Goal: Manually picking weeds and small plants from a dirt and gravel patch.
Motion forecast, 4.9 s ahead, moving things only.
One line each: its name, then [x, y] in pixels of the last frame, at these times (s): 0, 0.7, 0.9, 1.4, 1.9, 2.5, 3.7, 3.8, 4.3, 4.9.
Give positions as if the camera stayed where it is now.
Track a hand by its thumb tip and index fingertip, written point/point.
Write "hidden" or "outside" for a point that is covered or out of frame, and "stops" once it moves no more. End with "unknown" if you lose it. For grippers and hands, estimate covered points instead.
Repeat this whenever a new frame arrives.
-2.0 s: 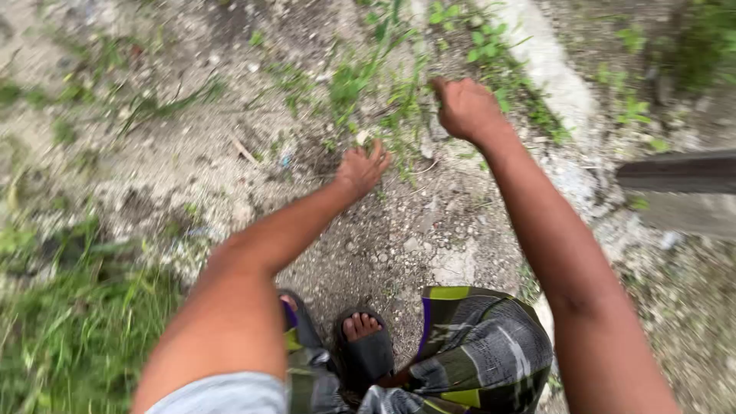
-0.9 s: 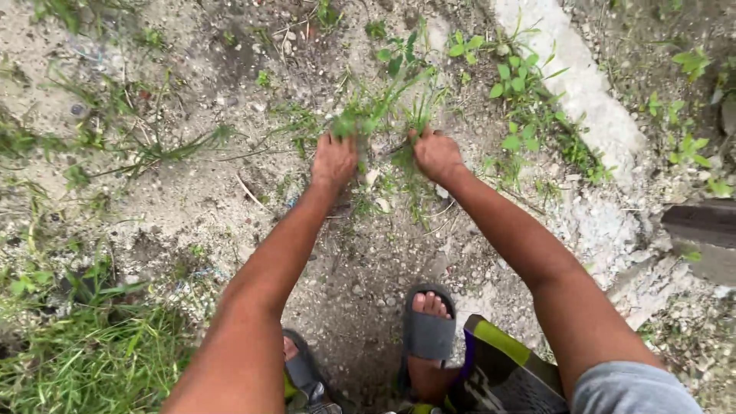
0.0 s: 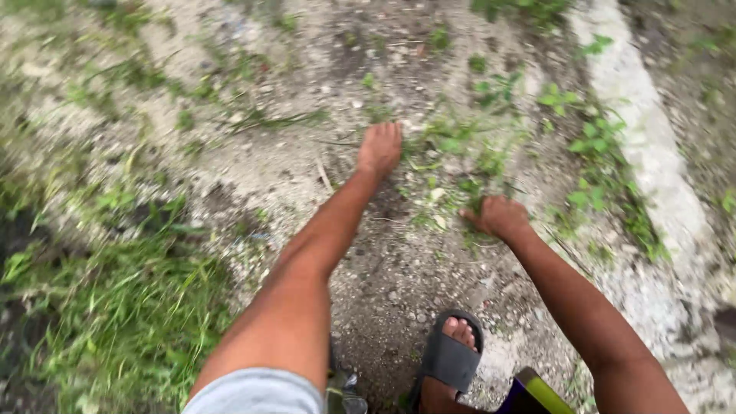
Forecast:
long-bladed grass tuft: [262, 121] [262, 121] [262, 121] [207, 120] [225, 161] [215, 221] hidden hidden hidden hidden
small green weed clump: [474, 214] [466, 219] [470, 219] [462, 232] [453, 214] [438, 222] hidden hidden hidden hidden
left hand: [392, 142]/[392, 130] [287, 217]/[285, 209] [257, 192]/[260, 183] [220, 135]/[210, 123] [224, 143]/[229, 145] [191, 222]/[187, 223] [444, 236]/[456, 223] [456, 229]/[456, 223] [422, 228]/[416, 231] [435, 241]/[429, 241]
right hand: [461, 207]/[489, 204] [460, 211]/[488, 214] [467, 216]/[489, 212] [463, 231]/[467, 229] [444, 221]/[468, 213] [442, 218]/[449, 212] [475, 247]/[487, 244] [472, 248]/[485, 244] [490, 244]/[488, 242] [564, 245]/[566, 236]

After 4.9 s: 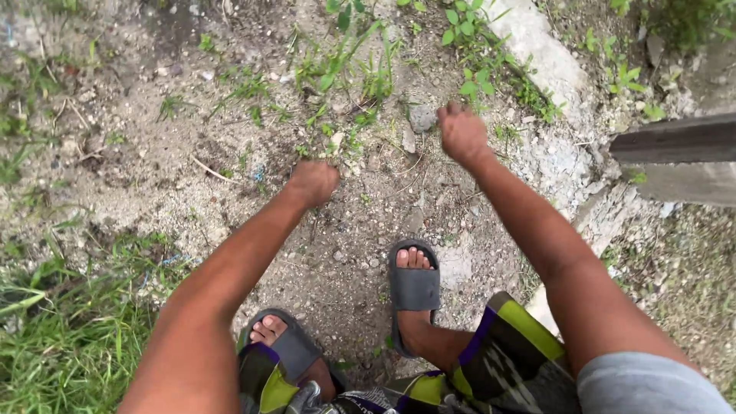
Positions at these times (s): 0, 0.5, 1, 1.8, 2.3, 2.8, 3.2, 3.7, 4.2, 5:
bunch of small weed sprigs: [466, 115] [459, 127] [457, 136] [453, 134] [443, 138] [432, 149] [440, 136] [406, 129] [406, 135] [355, 177]
left hand: [330, 179]/[326, 182] [261, 265]/[258, 260] [201, 281]/[196, 277] [213, 275]/[205, 279] [222, 266]/[215, 271] [221, 268]/[215, 274] [223, 271]/[215, 276] [220, 272]/[211, 281] [226, 269]/[218, 275] [340, 214]/[338, 204]
right hand: [449, 129]/[448, 119] [455, 99]/[465, 87] [462, 122]/[470, 129] [462, 131]/[470, 144] [450, 141]/[457, 156] [440, 144]/[444, 162] [448, 132]/[442, 131] [407, 141]/[413, 130] [417, 137]/[414, 141] [348, 186]/[345, 183]

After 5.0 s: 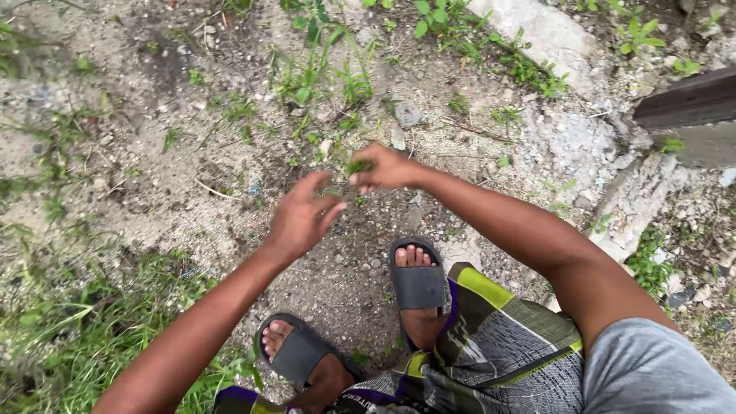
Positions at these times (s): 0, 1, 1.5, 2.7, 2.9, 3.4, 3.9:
bunch of small weed sprigs: [359, 168] [147, 311] [194, 294] [189, 302] stops
dense small-leaved weed clump: [534, 75] [534, 75] [534, 75] [515, 76] [516, 57] [505, 60] [509, 53]
left hand: [343, 207]/[340, 198] [154, 308]/[132, 311] [198, 292]/[189, 290] [202, 307]/[193, 305] [206, 304]/[198, 298] [205, 308]/[197, 311] [203, 305]/[196, 307]
right hand: [351, 178]/[349, 175] [492, 109]/[501, 116] [496, 102]/[500, 105] [528, 86]/[528, 97] [501, 61]/[510, 70] [485, 81]/[512, 80] [514, 64]/[509, 75]

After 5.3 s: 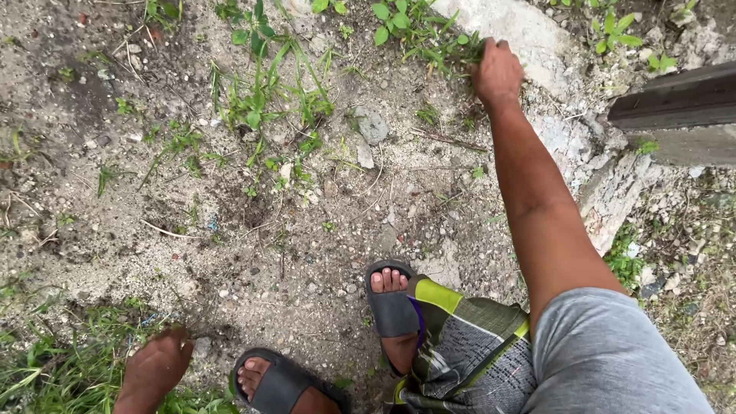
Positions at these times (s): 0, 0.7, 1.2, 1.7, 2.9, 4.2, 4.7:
dense small-leaved weed clump: [475, 55] [509, 61] [500, 73] [505, 80] [181, 253] hidden hidden
left hand: [189, 342]/[183, 337] [188, 340]/[180, 338] [187, 343]/[179, 340] [187, 345]/[180, 338] [143, 281]/[146, 295] [253, 157]/[254, 165] [277, 173]/[280, 165]
right hand: [468, 70]/[488, 53] [510, 68]/[506, 66] [511, 72]/[516, 73] [503, 80]/[504, 82] [265, 157]/[263, 124] [292, 137]/[294, 124] [315, 134]/[321, 133]

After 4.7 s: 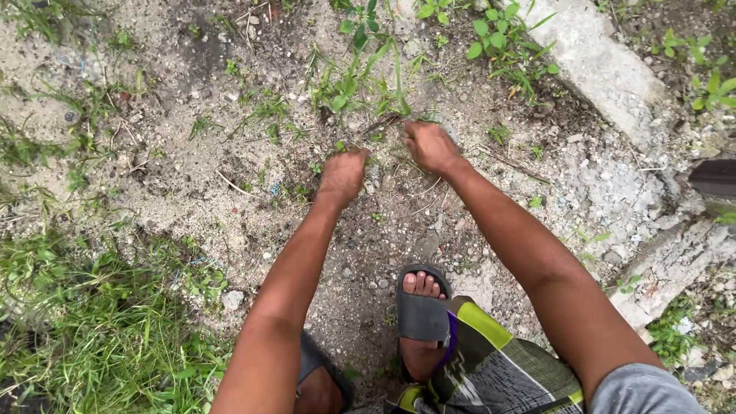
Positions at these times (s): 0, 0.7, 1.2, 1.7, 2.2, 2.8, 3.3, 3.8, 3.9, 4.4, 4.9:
leafy weed with long grass blades: [338, 91] [338, 91] [338, 91] [338, 91] [338, 91] [338, 91] [338, 91] [338, 91] [338, 91] [327, 115] [345, 136]
small wispy grass tuft: [270, 107] [270, 107] [270, 107] [270, 107] [270, 107] [270, 107] [270, 107] [270, 107] [270, 107] [258, 119] [256, 121]
left hand: [357, 166]/[361, 160] [299, 161]/[299, 155] [334, 166]/[338, 161] [294, 197]/[286, 197] [159, 241]/[137, 231] [296, 230]/[297, 227] [319, 232]/[316, 228] [277, 169]/[253, 145] [293, 153]/[265, 129] [275, 131]/[267, 136] [268, 126]/[266, 123]
right hand: [405, 139]/[410, 138] [396, 153]/[399, 146] [368, 174]/[363, 161] [356, 173]/[365, 182] [366, 238]/[375, 227] [291, 181]/[297, 174] [365, 158]/[365, 128] [381, 142]/[386, 93] [360, 145]/[360, 93] [335, 113]/[332, 113] [342, 138]/[345, 145]

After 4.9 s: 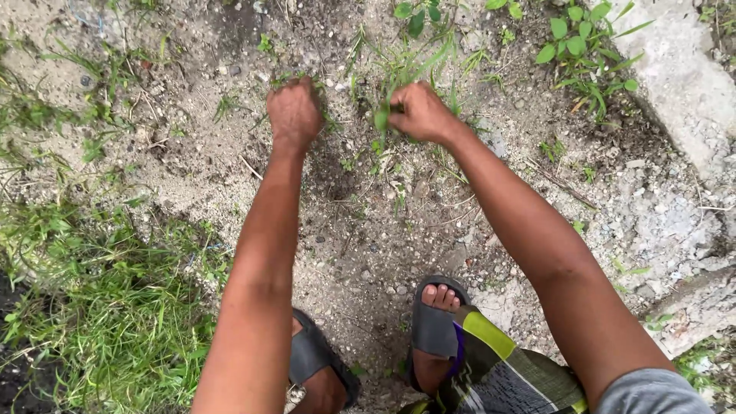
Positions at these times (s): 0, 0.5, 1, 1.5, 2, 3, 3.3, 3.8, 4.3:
leafy weed with long grass blades: [386, 110] [426, 98] [435, 104] [438, 106] [440, 106] [454, 109] [455, 111] [458, 114] [460, 115]
small wispy grass tuft: [297, 85] [291, 117] [265, 124] hidden hidden hidden hidden hidden hidden
left hand: [309, 92]/[306, 88] [289, 104]/[274, 99] [259, 116]/[264, 117] [308, 111]/[306, 116] [332, 119]/[327, 117] [341, 122]/[333, 127] [353, 139]/[346, 139] [358, 132]/[354, 125] [378, 149]/[375, 138]
right hand: [385, 111]/[387, 120] [429, 101]/[424, 101] [438, 105]/[434, 107] [439, 110]/[435, 110] [442, 113]/[438, 112] [452, 116]/[448, 118] [452, 118]/[449, 120] [455, 120]/[451, 121] [458, 120]/[456, 122]

